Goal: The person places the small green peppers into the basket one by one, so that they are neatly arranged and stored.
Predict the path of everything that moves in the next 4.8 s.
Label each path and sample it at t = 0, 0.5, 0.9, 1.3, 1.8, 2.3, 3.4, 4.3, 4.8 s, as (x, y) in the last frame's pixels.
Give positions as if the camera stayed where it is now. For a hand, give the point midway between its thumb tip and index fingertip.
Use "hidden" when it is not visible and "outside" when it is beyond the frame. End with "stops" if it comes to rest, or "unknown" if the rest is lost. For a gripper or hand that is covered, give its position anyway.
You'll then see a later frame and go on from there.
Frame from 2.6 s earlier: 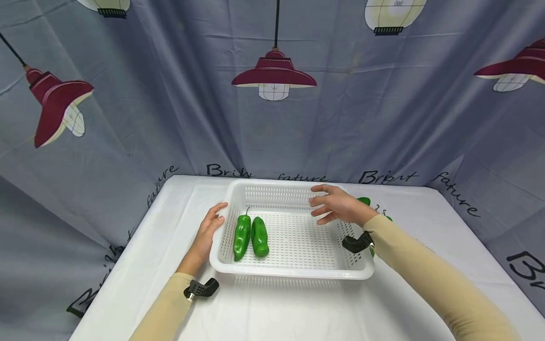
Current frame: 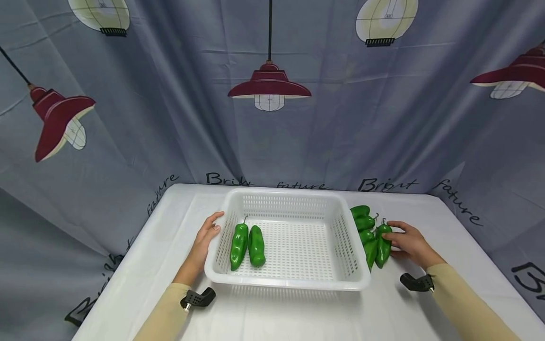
pointed green pepper with stem: (383, 244) (384, 245) (384, 245) (385, 245) (385, 246) (387, 244) (383, 232) (354, 216) (332, 221)
right hand: (393, 229) (392, 229) (392, 229) (392, 229) (394, 229) (398, 227) (392, 214) (360, 196) (337, 201)

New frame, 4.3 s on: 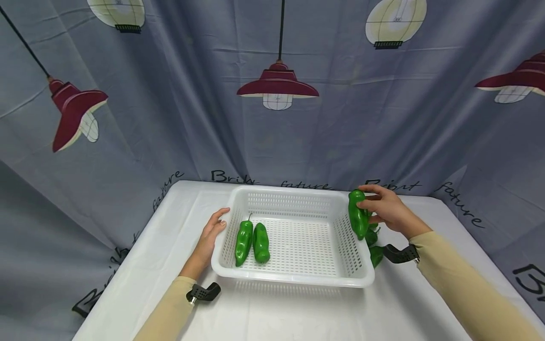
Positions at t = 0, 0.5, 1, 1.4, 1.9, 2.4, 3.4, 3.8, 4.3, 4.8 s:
pointed green pepper with stem: (359, 214) (337, 218) (323, 226) (314, 230) (300, 235) (289, 237) (277, 239) (276, 240) (275, 243) (273, 245)
right hand: (364, 195) (341, 200) (325, 209) (314, 214) (300, 219) (290, 222) (280, 223) (279, 225) stops

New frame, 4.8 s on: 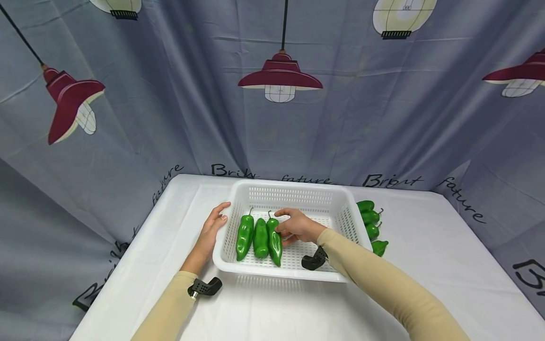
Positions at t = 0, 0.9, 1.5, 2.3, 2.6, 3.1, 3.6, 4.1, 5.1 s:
right hand: (279, 224) (280, 224) (278, 224) (279, 219) (279, 219) (278, 220) (278, 217) (304, 197) (391, 197)

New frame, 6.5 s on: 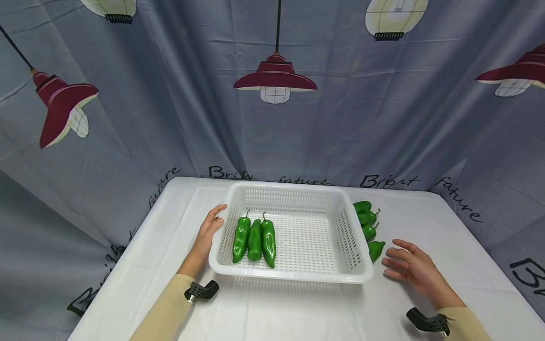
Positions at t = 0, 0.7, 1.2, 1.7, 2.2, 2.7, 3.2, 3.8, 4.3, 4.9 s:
blunt lighter green pepper: (375, 250) (373, 248) (372, 246) (375, 248) (377, 262) (378, 262) (380, 261) (384, 249) (381, 241) (378, 234)
right hand: (397, 246) (385, 244) (380, 245) (377, 243) (380, 244) (384, 244) (385, 243) (390, 231) (391, 224) (390, 221)

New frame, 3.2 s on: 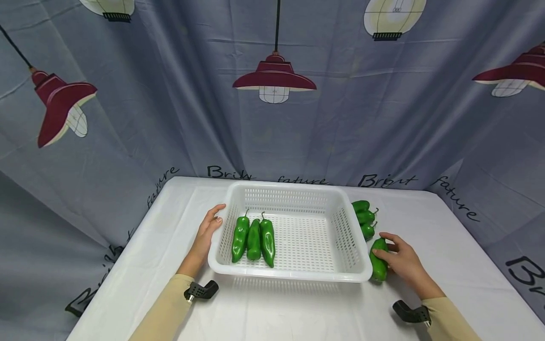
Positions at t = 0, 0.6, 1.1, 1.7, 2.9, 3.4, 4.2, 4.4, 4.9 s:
blunt lighter green pepper: (379, 260) (382, 247) (380, 240) (377, 233) (349, 216) (324, 217) (298, 221) (293, 222) (284, 226)
right hand: (384, 242) (389, 230) (389, 224) (388, 220) (355, 203) (329, 204) (302, 210) (297, 212) (288, 217)

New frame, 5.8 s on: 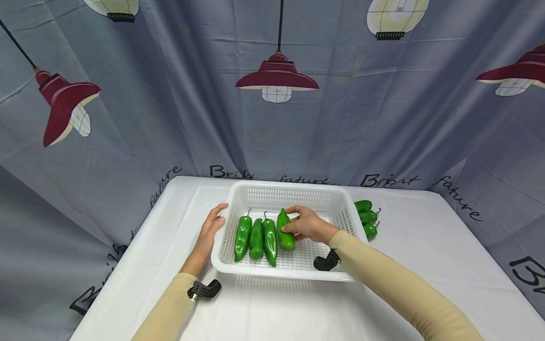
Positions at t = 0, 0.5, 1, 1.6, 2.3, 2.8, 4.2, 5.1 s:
right hand: (288, 222) (287, 225) (289, 227) (288, 229) (287, 229) (291, 218) (381, 219) (376, 226)

